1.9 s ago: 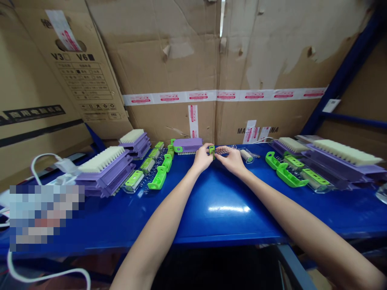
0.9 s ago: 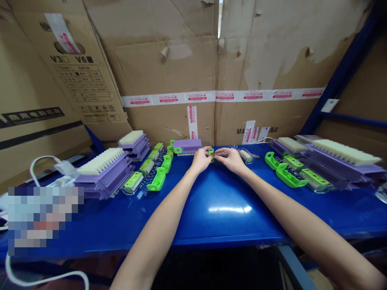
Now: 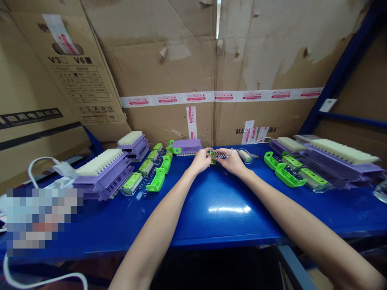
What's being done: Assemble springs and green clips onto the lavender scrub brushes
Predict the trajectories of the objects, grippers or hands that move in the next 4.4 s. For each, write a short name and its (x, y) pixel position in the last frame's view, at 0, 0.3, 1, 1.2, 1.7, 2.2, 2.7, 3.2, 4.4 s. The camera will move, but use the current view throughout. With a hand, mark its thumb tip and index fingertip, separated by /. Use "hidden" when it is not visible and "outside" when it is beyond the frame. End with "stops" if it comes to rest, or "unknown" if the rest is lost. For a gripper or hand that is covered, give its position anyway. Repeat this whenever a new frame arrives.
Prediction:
metal coil spring: (221, 155) (221, 155) (220, 153) (223, 161) (221, 156) (220, 152) (221, 149) (222, 148) (229, 140)
right hand: (214, 157)/(212, 154) (214, 157)/(212, 154) (213, 158)/(213, 151) (214, 157)/(214, 152) (216, 159)/(212, 153) (214, 158)/(213, 151) (213, 154)/(213, 151) (216, 151)/(218, 148) (217, 153)/(219, 146)

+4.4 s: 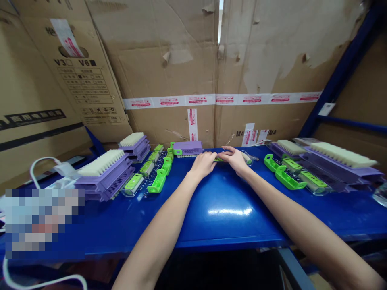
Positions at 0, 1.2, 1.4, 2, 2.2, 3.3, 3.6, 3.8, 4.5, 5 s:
lavender scrub brush with green end clip: (187, 148) (190, 148) (190, 148) (190, 147) (190, 147) (193, 149) (196, 149) (196, 149) (206, 151) (209, 152)
small flat green plate: (218, 160) (220, 165) (223, 167) (227, 168) (227, 168) (226, 169) (223, 168) (225, 169) (234, 176) (233, 177)
left hand: (215, 163)/(216, 159) (205, 156)/(201, 149) (204, 154)/(201, 149) (200, 155)/(203, 147) (200, 154)/(204, 150) (205, 158)/(199, 146) (205, 160)/(203, 147) (205, 160)/(203, 147) (210, 162)/(214, 151) (214, 163)/(218, 152)
right hand: (217, 155)/(220, 148) (218, 154)/(219, 154) (221, 154)/(220, 155) (221, 155)/(220, 155) (222, 156)/(220, 156) (219, 157)/(218, 159) (215, 160)/(214, 156) (215, 159)/(215, 155) (213, 168)/(217, 171) (214, 167)/(219, 170)

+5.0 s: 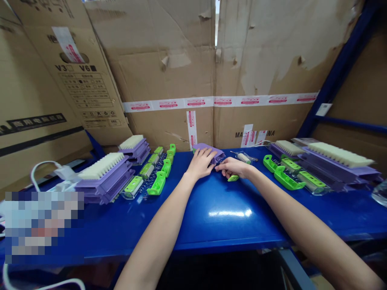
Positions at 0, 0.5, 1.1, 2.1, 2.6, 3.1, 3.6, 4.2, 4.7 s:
small flat green plate: (233, 178) (227, 172) (227, 172) (230, 149) (227, 155) (221, 158) stops
metal coil spring: hidden (219, 160) (219, 157) (222, 150) (221, 154) (218, 157) hidden hidden hidden
left hand: (214, 164)/(217, 153) (212, 162)/(214, 151) (212, 160)/(213, 149) (212, 159)/(211, 148) (212, 159)/(210, 148) (212, 162)/(211, 153) (215, 164)/(214, 155) stops
right hand: (214, 169)/(218, 171) (216, 161)/(217, 162) (217, 159)/(217, 159) (230, 142)/(228, 146) (222, 150)/(226, 149) (218, 154)/(218, 154) (221, 154)/(219, 154) (220, 154)/(223, 151) (223, 154)/(224, 151)

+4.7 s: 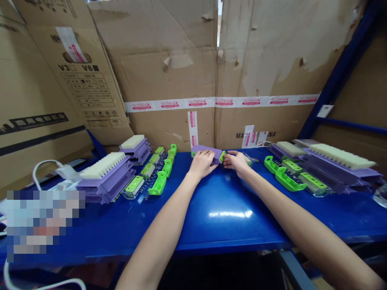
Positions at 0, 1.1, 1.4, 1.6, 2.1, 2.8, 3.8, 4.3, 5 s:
small green brush insert with white bristles: (247, 161) (247, 161) (247, 161) (247, 161) (247, 161) hidden hidden (233, 158) (237, 155)
clear plastic cover: (249, 164) (249, 164) (249, 164) (249, 164) (249, 164) hidden hidden (234, 162) (237, 164)
right hand: (224, 155)/(225, 152) (221, 154)/(222, 156) (220, 157)/(221, 154) (221, 160)/(220, 154) (220, 159)/(222, 153) (235, 152)/(237, 147) (232, 160)/(234, 156) (230, 151)/(230, 154) (232, 153)/(237, 153)

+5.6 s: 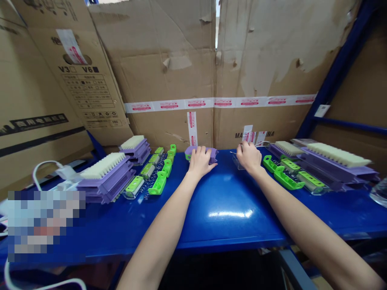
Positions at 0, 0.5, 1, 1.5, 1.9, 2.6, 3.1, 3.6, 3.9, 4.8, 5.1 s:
small green brush insert with white bristles: (229, 156) (223, 157) (224, 156) (222, 158) (222, 156) (221, 156) (223, 154) (222, 156) (222, 157) (219, 155) (218, 155)
left hand: (215, 163)/(210, 153) (216, 163)/(209, 149) (216, 167)/(212, 148) (213, 167)/(212, 148) (214, 166)/(211, 148) (215, 166)/(211, 147) (215, 166)/(211, 147) (215, 167)/(211, 148) (215, 167)/(212, 148) (205, 159)/(212, 147) (206, 158)/(211, 147)
right hand: (240, 146)/(240, 145) (219, 152)/(219, 149) (225, 148)/(224, 147) (220, 155)/(221, 148) (219, 155)/(219, 149) (219, 154)/(225, 145) (222, 152)/(228, 145) (219, 154)/(224, 146) (219, 156)/(225, 145) (221, 148)/(212, 155) (221, 147)/(213, 153)

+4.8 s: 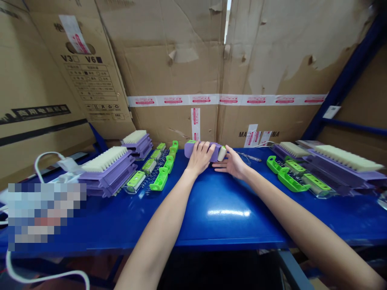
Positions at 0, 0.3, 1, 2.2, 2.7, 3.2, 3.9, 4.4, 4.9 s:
lavender scrub brush with green end clip: (202, 151) (202, 150) (203, 151) (202, 151) (201, 151) (204, 152) (203, 151) (203, 151) (190, 151)
small green brush insert with white bristles: (222, 153) (222, 153) (221, 154) (220, 155) (218, 154) (221, 154) (221, 153) (221, 154) (206, 144)
left hand: (208, 157)/(215, 145) (208, 156)/(214, 145) (210, 156)/(214, 146) (209, 157)/(213, 147) (208, 157)/(212, 146) (210, 155)/(214, 146) (210, 157)/(214, 146) (211, 155)/(216, 146) (200, 152)/(197, 138)
right hand: (225, 146)/(215, 153) (224, 146)/(216, 151) (223, 146)/(216, 152) (222, 147)/(215, 152) (220, 147)/(214, 151) (223, 147)/(217, 151) (222, 148)/(217, 150) (220, 147)/(216, 152) (238, 141)/(240, 142)

